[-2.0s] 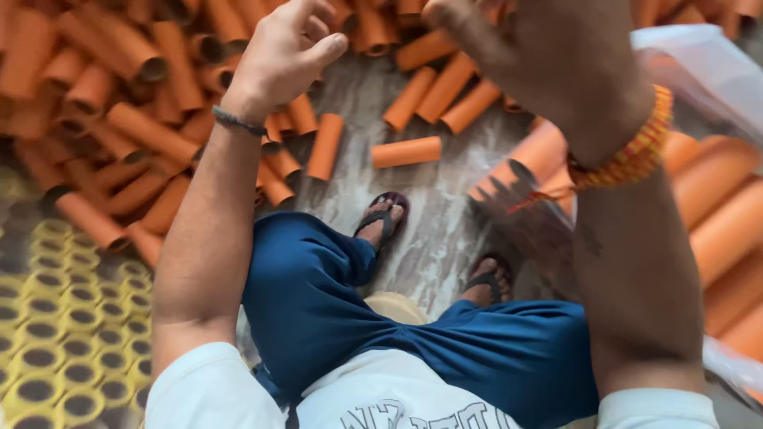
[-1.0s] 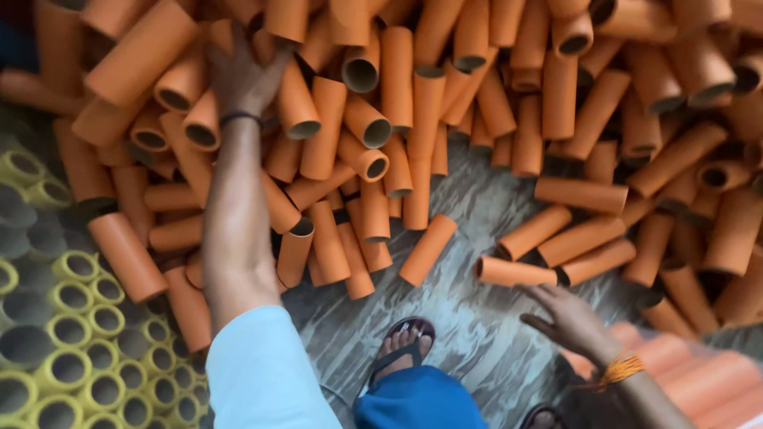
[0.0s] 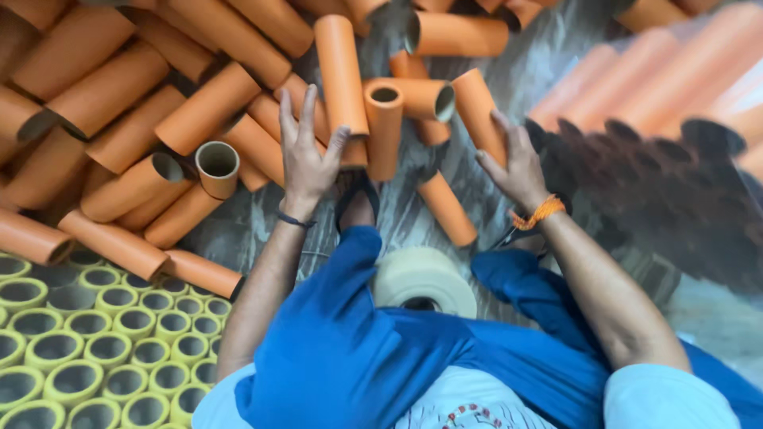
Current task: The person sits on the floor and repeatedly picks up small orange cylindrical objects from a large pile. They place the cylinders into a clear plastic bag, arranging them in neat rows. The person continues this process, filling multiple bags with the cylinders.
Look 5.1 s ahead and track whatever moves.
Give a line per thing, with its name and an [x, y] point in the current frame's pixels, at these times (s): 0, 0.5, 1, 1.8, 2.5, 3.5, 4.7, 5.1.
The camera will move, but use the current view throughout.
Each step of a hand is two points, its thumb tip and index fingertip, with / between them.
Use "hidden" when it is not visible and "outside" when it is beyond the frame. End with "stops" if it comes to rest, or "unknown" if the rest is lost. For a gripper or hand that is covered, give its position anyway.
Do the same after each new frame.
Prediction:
bunch of orange tubes: [341, 77] [342, 127] [356, 114] [392, 172] [269, 227] [211, 140] [676, 248] outside
bunch of orange tubes: [479, 113] [451, 209] [448, 170] [454, 53] [401, 70] [418, 172] outside outside
left hand: [347, 133]/[310, 92] [319, 148]/[312, 132] [341, 151]/[341, 144] [362, 188]/[365, 178] [230, 253]/[241, 230] [173, 173]/[174, 154] [533, 178]/[566, 135] outside
right hand: [475, 158]/[492, 119] [461, 232]/[463, 213] [474, 164]/[459, 152] [482, 79]/[470, 67] [456, 93]/[445, 80] [423, 185]/[409, 170] outside outside

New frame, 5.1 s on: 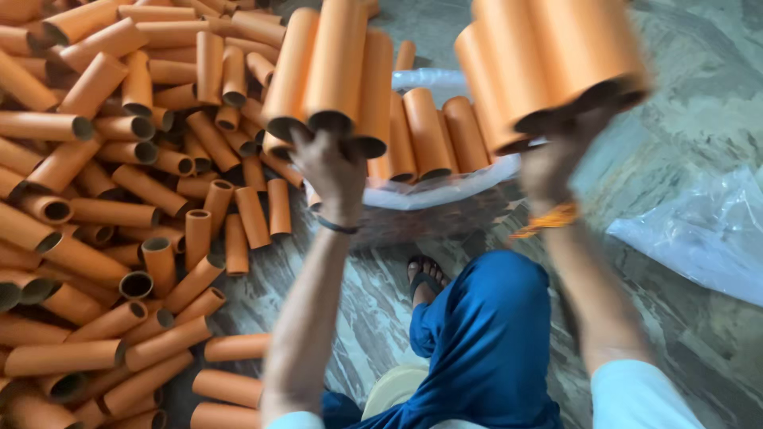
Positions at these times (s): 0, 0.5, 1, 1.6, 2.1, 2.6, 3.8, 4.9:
clear plastic bag of orange tubes: [423, 173] [423, 173] [400, 151] [397, 132] [386, 139] [390, 127] [459, 96] [413, 121]
bunch of orange tubes: [328, 83] [368, 71] stops
bunch of orange tubes: [548, 66] [504, 26] stops
orange tube: hidden hidden hidden hidden hidden hidden [404, 35] outside
left hand: [346, 138]/[343, 126] [369, 221]/[362, 166] [277, 86]/[270, 116] [267, 59]/[255, 64] [267, 137]/[260, 122] [255, 76]/[253, 77] [279, 26]/[284, 20] [304, 58]/[305, 52]
right hand: [477, 146]/[477, 129] [518, 177]/[520, 137] [517, 51]/[524, 63] [553, 6]/[569, 2] [529, 122]/[531, 83] [560, 23]/[566, 7] [417, 71]/[395, 50] outside

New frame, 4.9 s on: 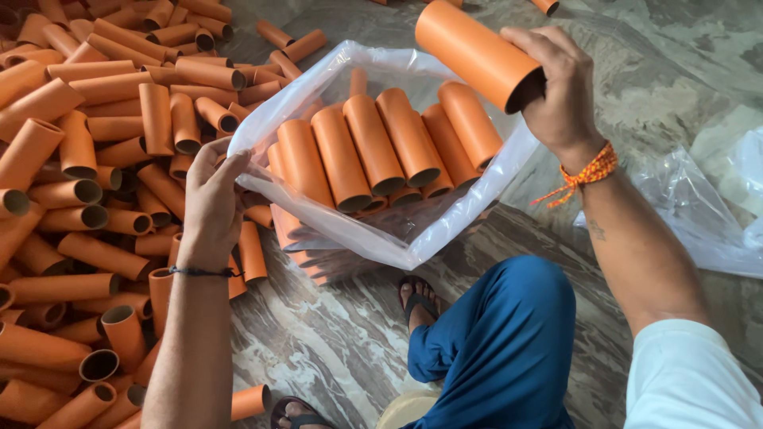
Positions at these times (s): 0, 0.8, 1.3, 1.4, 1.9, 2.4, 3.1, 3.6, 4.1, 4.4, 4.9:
clear plastic bag of orange tubes: [381, 173] [406, 208] stops
bunch of orange tubes: hidden hidden [244, 396] [237, 399] [166, 408] [122, 398] [170, 374] [200, 369] [191, 409] [170, 402] outside
left hand: [244, 154]/[247, 145] [146, 349]/[128, 344] outside outside outside outside outside outside outside outside outside
right hand: [517, 78]/[512, 46] [391, 245]/[365, 217] [282, 382]/[248, 382] [279, 383]/[252, 378] [195, 403]/[197, 400] [134, 377]/[133, 387] [194, 351]/[195, 346] [237, 355]/[233, 357] [223, 398]/[223, 396] [212, 385]/[209, 374] [213, 419]/[195, 428]

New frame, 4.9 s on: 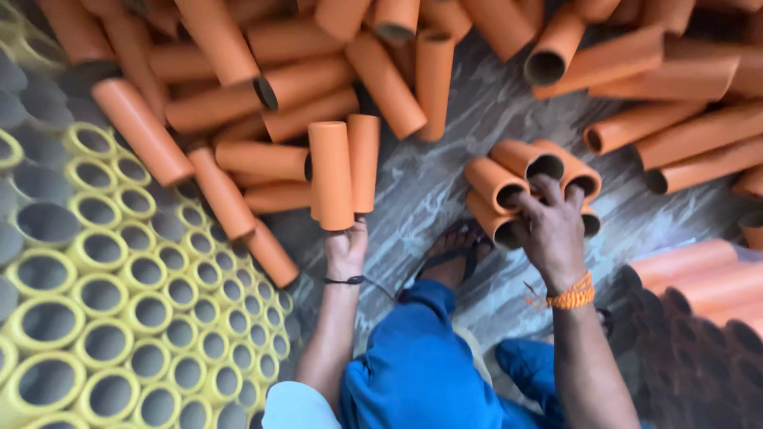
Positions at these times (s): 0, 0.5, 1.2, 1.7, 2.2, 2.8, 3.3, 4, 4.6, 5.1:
clear plastic bag of orange tubes: [703, 334] [703, 334] [703, 334] [703, 334] [703, 334] outside outside outside outside outside
bunch of orange tubes: [342, 170] [326, 51] [556, 213] outside outside outside stops
bunch of orange tubes: [531, 191] [537, 194] [626, 304] outside outside outside stops
left hand: [327, 211]/[334, 202] [325, 123]/[283, 103] [558, 237]/[554, 238] outside outside outside outside outside outside outside
right hand: [519, 222]/[511, 202] [519, 223]/[514, 200] [601, 305]/[614, 280] outside outside outside outside outside outside outside

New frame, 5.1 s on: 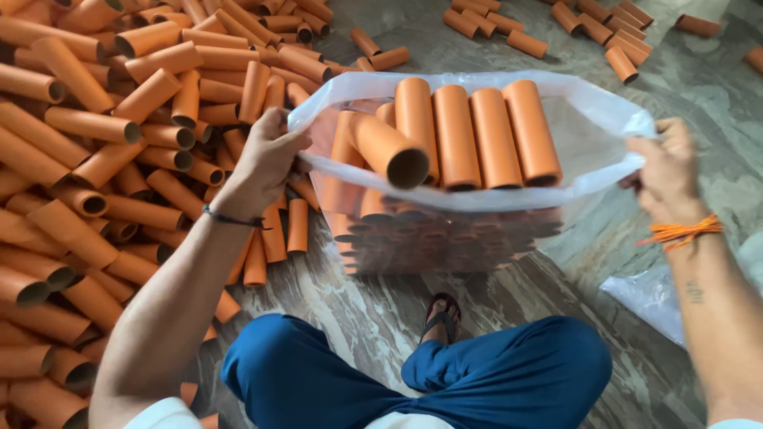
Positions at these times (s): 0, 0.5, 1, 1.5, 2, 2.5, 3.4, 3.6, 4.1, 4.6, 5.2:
clear plastic bag of orange tubes: [453, 179] [441, 185] [459, 187] [466, 191] [444, 189] [372, 176] [373, 185] [367, 180] [353, 185] [374, 181] [358, 245]
orange tube: [389, 149] [389, 149] [347, 132] [339, 159] hidden hidden hidden hidden hidden hidden hidden
orange tube: hidden hidden hidden hidden hidden [483, 140] [505, 140] [497, 152] [513, 171] [505, 141] hidden
left hand: [309, 139]/[302, 131] [297, 130]/[290, 123] [308, 123]/[301, 121] [311, 110]/[313, 99] [299, 114]/[323, 124] [186, 109]/[181, 80] [523, 179]/[519, 176] [515, 180]/[511, 178] [501, 205]/[503, 162] [531, 187]/[525, 173] [233, 173]/[220, 144]
right hand: [625, 144]/[638, 135] [483, 176]/[508, 120] [360, 158]/[358, 148] [340, 157]/[342, 194] [584, 141]/[577, 148] [599, 116]/[605, 109] [586, 141]/[597, 117] [592, 142]/[598, 126] [585, 150]/[584, 138] [596, 154]/[601, 143] [453, 359]/[418, 337]

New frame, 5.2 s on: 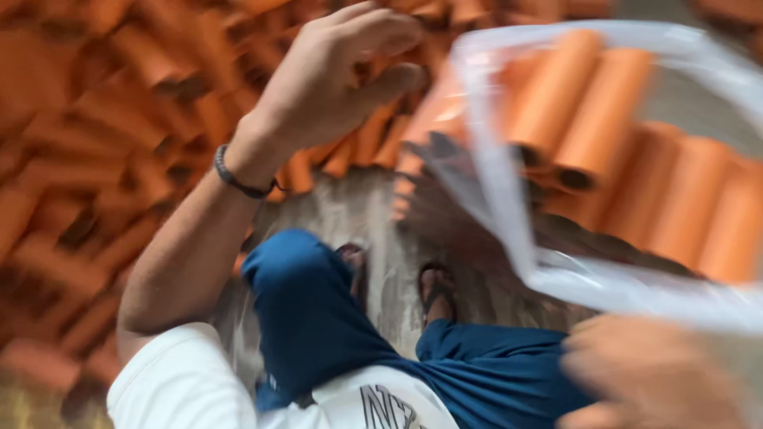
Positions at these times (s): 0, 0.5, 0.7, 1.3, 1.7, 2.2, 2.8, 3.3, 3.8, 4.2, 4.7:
bunch of orange tubes: hidden hidden hidden [232, 281] [224, 267] [187, 224] [211, 272] [243, 302] [212, 282] [176, 277] [100, 315]
bunch of orange tubes: hidden hidden hidden [278, 180] [277, 190] [230, 187] [279, 225] [283, 202] [272, 176] [253, 162] [259, 206]
left hand: [400, 84]/[399, 47] [256, 273]/[240, 254] [239, 265]/[214, 244] [221, 297]/[215, 287] [212, 281]/[209, 273] [181, 230]/[179, 226] [208, 293]/[211, 287] [220, 325]/[223, 321] [205, 312]/[206, 298] [156, 317]/[157, 308] [82, 343]/[80, 340]
right hand: [545, 376]/[518, 337] [316, 317]/[300, 276] [276, 235]/[263, 206] [288, 192]/[300, 176] [275, 187]/[277, 185] [235, 189]/[229, 199] [294, 212]/[289, 217] [305, 201]/[302, 204] [282, 193]/[282, 172] [266, 173]/[270, 163] [277, 205]/[267, 200]

